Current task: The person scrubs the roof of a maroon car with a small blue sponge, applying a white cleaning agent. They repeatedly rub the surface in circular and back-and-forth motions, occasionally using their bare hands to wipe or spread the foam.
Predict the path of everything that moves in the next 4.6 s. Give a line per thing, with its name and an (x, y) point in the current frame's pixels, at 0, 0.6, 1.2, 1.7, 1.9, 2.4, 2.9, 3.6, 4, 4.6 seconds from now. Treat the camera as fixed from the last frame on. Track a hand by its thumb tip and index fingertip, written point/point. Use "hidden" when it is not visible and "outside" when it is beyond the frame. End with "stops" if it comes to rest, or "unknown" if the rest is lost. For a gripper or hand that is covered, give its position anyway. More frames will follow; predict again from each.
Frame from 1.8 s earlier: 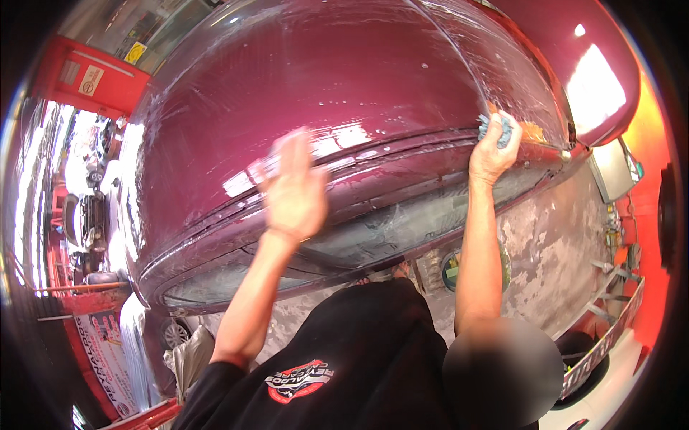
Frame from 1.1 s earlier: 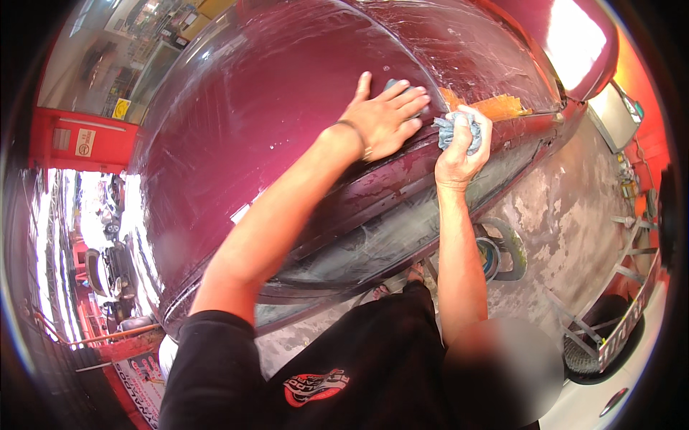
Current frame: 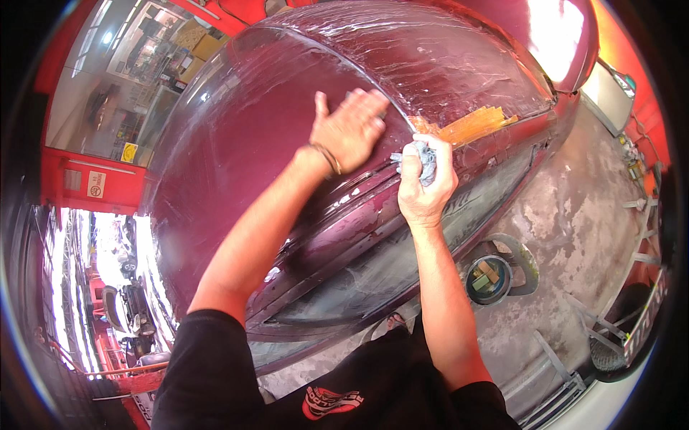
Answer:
crumpled light blue cloth: (421, 162) (387, 173) (399, 167) (407, 159) (424, 151) (357, 139) (150, 327) (260, 132) (263, 135) (243, 150)
small flat blue-gray sponge pad: (378, 109) (315, 120) (261, 135) (259, 159) (269, 195) (232, 244) (207, 280) (176, 323) (187, 301) hidden
left hand: (375, 118)/(374, 94) (288, 110)/(279, 96) (296, 133)/(282, 113) (296, 154)/(272, 136) (307, 200)/(286, 177) (258, 246)/(233, 232) (222, 275)/(202, 266) (179, 322)/(171, 319) (190, 303)/(179, 296) (179, 273)/(169, 265)
right hand: (408, 147)/(417, 137) (389, 149)/(398, 138) (400, 143)/(408, 136) (407, 136)/(417, 130) (410, 130)/(427, 124) (347, 116)/(351, 99) (166, 292)/(176, 279) (273, 127)/(264, 99) (276, 128)/(273, 103) (262, 138)/(258, 114)

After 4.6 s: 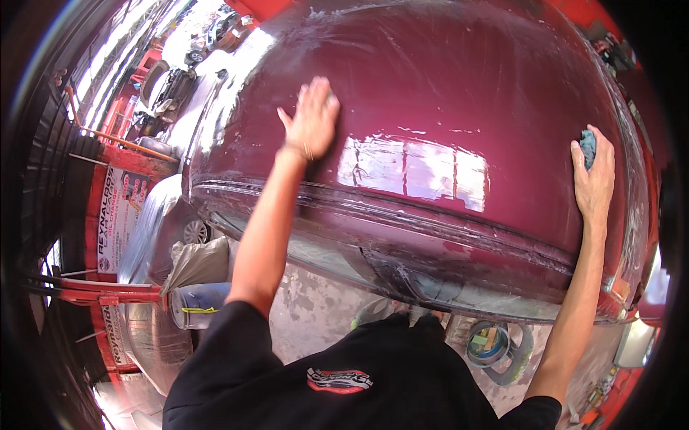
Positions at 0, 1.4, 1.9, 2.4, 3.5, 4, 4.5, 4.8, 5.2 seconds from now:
small flat blue-gray sponge pad: hidden (503, 136) (498, 114) (350, 132) hidden hidden hidden hidden hidden
left hand: (333, 105)/(323, 83) (517, 178)/(517, 134) (531, 145)/(517, 107) (390, 141)/(375, 116) (246, 136)/(248, 126) (256, 101)/(254, 91) (254, 88)/(255, 84) (262, 84)/(260, 79) (252, 87)/(251, 84)
right hand: (580, 143)/(592, 125) (580, 148)/(594, 131) (578, 145)/(590, 128) (579, 140)/(594, 124) (288, 143)/(284, 119) (292, 140)/(289, 117) (275, 123)/(275, 105) (279, 92)/(285, 76) (294, 140)/(293, 115)

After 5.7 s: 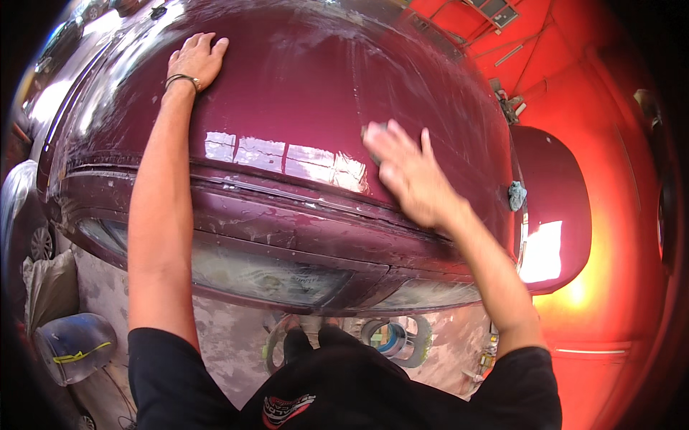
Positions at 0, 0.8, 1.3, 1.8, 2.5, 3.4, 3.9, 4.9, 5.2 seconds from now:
small flat blue-gray sponge pad: (372, 144) hidden hidden hidden hidden hidden hidden (267, 92) hidden
left hand: (222, 41)/(208, 33) (227, 38)/(222, 30) (227, 37)/(220, 32) (217, 42)/(210, 37) (232, 44)/(224, 38) (227, 47)/(213, 39) (226, 49)/(211, 38) (229, 46)/(214, 36) (250, 43)/(238, 30)
right hand: (382, 168)/(370, 136) (466, 120)/(465, 108) (499, 137)/(496, 127) (466, 100)/(458, 88) (425, 56)/(423, 47) (361, 60)/(346, 44) (316, 65)/(295, 51) (285, 98)/(265, 77) (330, 37)/(325, 24)

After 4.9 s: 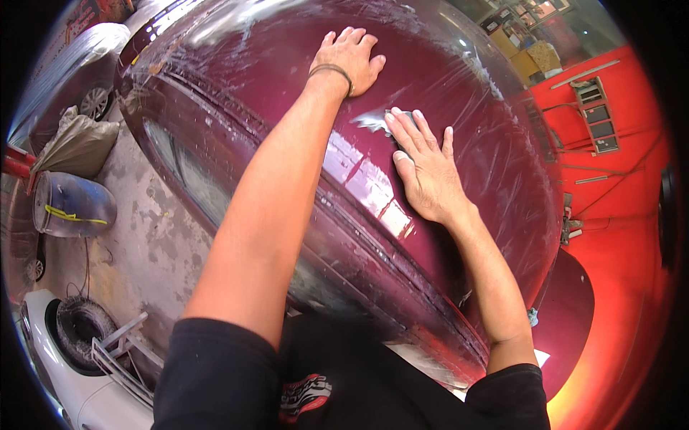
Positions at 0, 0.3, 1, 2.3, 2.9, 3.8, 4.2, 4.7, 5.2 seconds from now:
small flat blue-gray sponge pad: (393, 127) hidden hidden hidden (423, 246) (434, 269) (438, 278) (464, 295) (483, 308)
left hand: (378, 57)/(368, 36) (398, 65)/(391, 44) (316, 94)/(322, 76) (319, 95)/(320, 78) (307, 90)/(303, 69) (320, 94)/(316, 73) (316, 89)/(311, 68) (292, 80)/(291, 58) (288, 79)/(286, 56)
right hand: (406, 143)/(398, 111) (468, 105)/(468, 87) (380, 202)/(366, 161) (449, 177)/(448, 145) (424, 275)/(420, 238) (379, 226)/(370, 186) (435, 302)/(438, 267) (479, 300)/(486, 271) (475, 331)/(482, 302)

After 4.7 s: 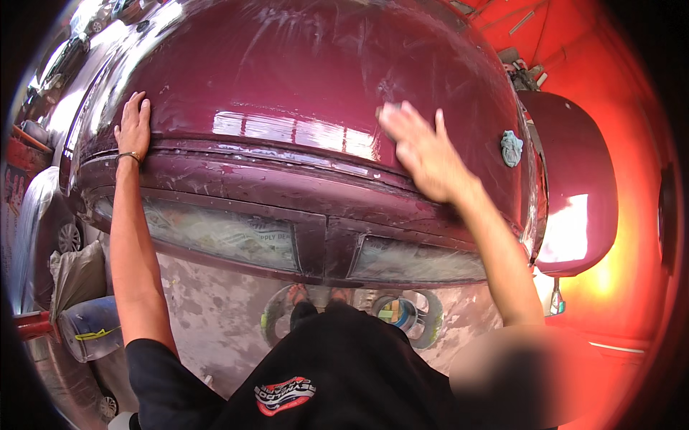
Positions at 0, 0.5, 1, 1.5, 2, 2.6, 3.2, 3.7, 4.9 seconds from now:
small flat blue-gray sponge pad: (374, 146) (419, 150) (384, 134) hidden hidden hidden hidden hidden hidden
left hand: (148, 101)/(143, 90) (146, 104)/(140, 92) (149, 105)/(141, 93) (152, 105)/(143, 94) (159, 90)/(154, 85) (160, 67)/(157, 59) (162, 66)/(159, 59) (174, 62)/(168, 55) (171, 65)/(164, 59)
right hand: (402, 142)/(389, 112) (428, 177)/(417, 146) (396, 156)/(384, 124) (387, 118)/(378, 90) (397, 69)/(393, 50) (432, 58)/(427, 46) (395, 33)/(390, 19) (373, 9)/outside (280, 10)/(276, 1)

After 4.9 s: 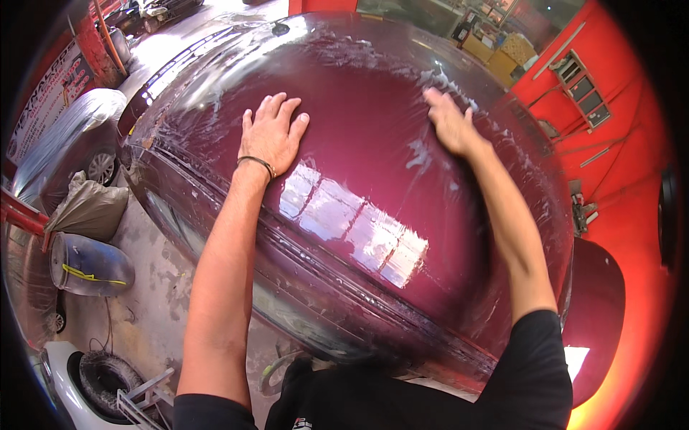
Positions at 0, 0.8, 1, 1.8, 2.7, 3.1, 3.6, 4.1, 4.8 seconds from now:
left hand: (305, 118)/(295, 100) (305, 117)/(295, 97) (314, 117)/(305, 99) (295, 111)/(285, 94) (300, 114)/(290, 99) (295, 108)/(291, 89) (284, 109)/(279, 91) (277, 111)/(273, 94) unknown
right hand: (434, 114)/(429, 96) (414, 121)/(403, 98) (430, 95)/(427, 81) (441, 192)/(430, 160) (494, 138)/(488, 119) (518, 164)/(514, 146) (523, 202)/(521, 181) (524, 247)/(523, 221) (511, 225)/(509, 198)

